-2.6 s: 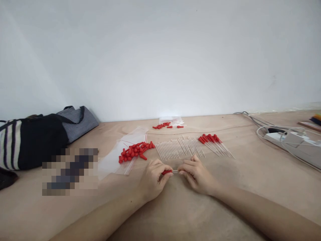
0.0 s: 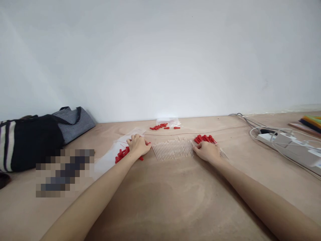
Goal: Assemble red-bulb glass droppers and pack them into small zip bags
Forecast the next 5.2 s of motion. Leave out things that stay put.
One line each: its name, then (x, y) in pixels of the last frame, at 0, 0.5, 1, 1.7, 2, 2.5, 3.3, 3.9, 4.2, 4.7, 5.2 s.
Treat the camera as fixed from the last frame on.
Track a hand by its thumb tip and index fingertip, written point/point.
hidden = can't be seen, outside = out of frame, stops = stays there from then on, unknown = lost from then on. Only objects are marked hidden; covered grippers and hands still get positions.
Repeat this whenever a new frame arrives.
red rubber bulb: (147, 143) (162, 162) (161, 170) (161, 166) (159, 168) (161, 172) (163, 173) (162, 171) (186, 135) (202, 139) hidden
glass dropper tube: hidden hidden hidden (172, 167) (170, 168) (170, 171) (172, 173) (173, 171) (194, 141) (210, 146) hidden
left hand: (151, 144)/(148, 146) (161, 162)/(161, 164) (162, 170)/(163, 171) (163, 167)/(166, 169) (164, 168)/(165, 171) (166, 173)/(167, 175) (168, 174)/(168, 176) (167, 172)/(168, 173) (159, 167)/(158, 160) (155, 165)/(156, 162) (150, 160)/(151, 158)
right hand: (194, 146)/(197, 152) (196, 146)/(201, 147) (200, 146)/(201, 148) (177, 169)/(169, 168) (176, 170)/(169, 171) (181, 172)/(172, 174) (176, 172)/(172, 175) (176, 172)/(172, 174) (197, 145)/(194, 147) (209, 144)/(211, 147) (198, 145)/(201, 148)

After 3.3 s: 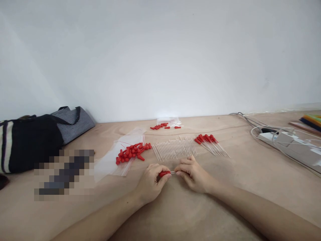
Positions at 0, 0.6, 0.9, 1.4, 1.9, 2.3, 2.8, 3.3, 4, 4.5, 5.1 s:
red rubber bulb: (165, 173) (164, 171) (187, 135) (203, 139) hidden hidden hidden hidden hidden hidden hidden
glass dropper tube: (174, 173) (175, 171) (195, 141) (211, 145) hidden hidden hidden hidden hidden hidden hidden
red rubber bulb: hidden hidden hidden hidden hidden (143, 146) (156, 153) (164, 172) (163, 166) (160, 170) (164, 173)
glass dropper tube: hidden hidden hidden hidden hidden hidden (185, 151) (179, 166) (173, 165) (172, 168) (173, 172)
left hand: (169, 175)/(170, 176) (169, 172)/(169, 173) (160, 167)/(160, 160) (157, 165)/(157, 162) (151, 160)/(152, 158) (149, 147)/(146, 146) (154, 155)/(156, 154) (165, 173)/(165, 174) (164, 168)/(168, 168) (166, 169)/(168, 171) (168, 174)/(169, 177)
right hand: (178, 172)/(173, 175) (178, 172)/(173, 174) (198, 144)/(195, 146) (210, 144)/(212, 147) (199, 145)/(202, 148) (198, 147)/(199, 150) (190, 153)/(190, 155) (183, 167)/(185, 166) (180, 166)/(177, 169) (179, 169)/(175, 172) (179, 170)/(175, 176)

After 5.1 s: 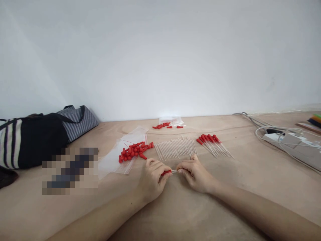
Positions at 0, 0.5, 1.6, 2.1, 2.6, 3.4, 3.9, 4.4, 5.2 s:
red rubber bulb: (166, 172) (169, 173) (199, 136) (198, 138) (195, 138) stops
glass dropper tube: (176, 171) (176, 173) (205, 143) hidden hidden hidden hidden hidden hidden
red rubber bulb: hidden hidden hidden hidden (147, 147) (154, 141) (166, 172) (165, 168) (167, 173)
glass dropper tube: hidden hidden hidden hidden hidden (195, 143) (184, 163) (176, 168) (176, 173)
left hand: (170, 173)/(171, 176) (173, 173)/(172, 177) (153, 157)/(152, 152) (152, 158)/(153, 155) (153, 147)/(150, 144) (153, 142)/(154, 144) (167, 174)/(171, 170) (168, 168)/(170, 170) (171, 174)/(172, 175)
right hand: (181, 170)/(177, 175) (180, 172)/(180, 179) (204, 144)/(204, 149) (203, 145)/(204, 152) (196, 144)/(198, 147) (196, 146)/(198, 151) (189, 164)/(186, 166) (183, 173)/(175, 172) (182, 174)/(175, 177)

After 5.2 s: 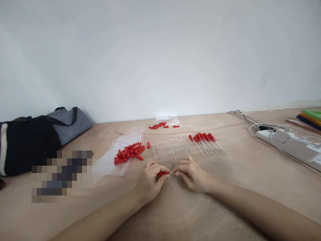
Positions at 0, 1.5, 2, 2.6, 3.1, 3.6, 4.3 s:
red rubber bulb: (164, 174) (195, 138) hidden hidden hidden hidden hidden
glass dropper tube: (173, 173) (200, 144) hidden hidden hidden hidden hidden
red rubber bulb: (148, 145) (148, 145) (148, 145) (148, 139) (165, 168) (163, 169) (164, 172)
glass dropper tube: hidden hidden hidden hidden (179, 162) (174, 169) (172, 171)
left hand: (168, 174)/(169, 175) (158, 165)/(158, 159) (147, 144)/(144, 146) (148, 139)/(146, 143) (165, 171)/(170, 171) (165, 170)/(169, 170) (166, 172)/(170, 174)
right hand: (178, 174)/(172, 178) (199, 142)/(199, 142) (192, 143)/(194, 148) (190, 142)/(191, 145) (183, 166)/(181, 168) (178, 170)/(175, 174) (179, 171)/(174, 174)

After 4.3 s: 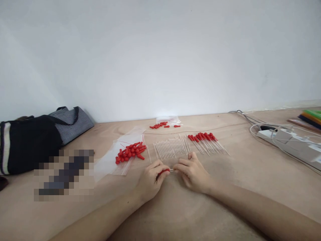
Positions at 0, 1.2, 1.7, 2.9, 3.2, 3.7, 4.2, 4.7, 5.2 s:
red rubber bulb: (165, 171) (163, 169) (162, 168) (198, 138) hidden hidden hidden hidden hidden
red rubber bulb: hidden hidden hidden hidden (136, 156) (139, 159) (161, 173) (160, 173) (162, 169)
glass dropper tube: hidden hidden hidden hidden hidden hidden (186, 139) (180, 160) (175, 170)
left hand: (168, 171)/(171, 174) (168, 170)/(171, 169) (167, 170)/(169, 168) (147, 155)/(147, 150) (139, 157)/(141, 150) (141, 159)/(141, 160) (162, 176)/(167, 171) (164, 177)/(168, 175) (165, 173)/(168, 170)
right hand: (180, 170)/(175, 173) (178, 166)/(181, 176) (177, 166)/(179, 175) (202, 139)/(202, 142) (203, 142)/(203, 145) (189, 138)/(193, 143) (189, 140)/(192, 144) (189, 164)/(181, 160) (181, 173)/(174, 173)

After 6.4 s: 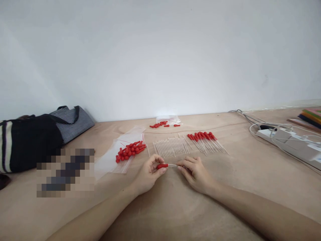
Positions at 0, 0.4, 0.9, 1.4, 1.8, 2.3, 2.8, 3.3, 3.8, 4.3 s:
red rubber bulb: (162, 166) (163, 166) (162, 168) (164, 170) (165, 171) (162, 169) (183, 136) (186, 137) stops
glass dropper tube: (175, 165) (174, 167) (174, 167) (173, 170) (174, 171) (173, 169) (191, 142) hidden hidden hidden
red rubber bulb: hidden hidden hidden hidden hidden hidden hidden hidden (138, 145) (161, 166)
left hand: (167, 169)/(164, 165) (166, 169)/(169, 168) (166, 169)/(168, 168) (167, 171)/(169, 170) (169, 173)/(172, 172) (168, 170)/(167, 169) (153, 156)/(153, 150) (140, 151)/(140, 149) (142, 149)/(142, 151) (160, 165)/(161, 167)
right hand: (180, 167)/(176, 170) (181, 168)/(175, 170) (180, 168)/(177, 173) (177, 169)/(175, 176) (177, 171)/(176, 178) (176, 168)/(175, 174) (191, 145)/(188, 147) (192, 141)/(192, 142) (189, 141)/(188, 141) (188, 144)/(187, 146)

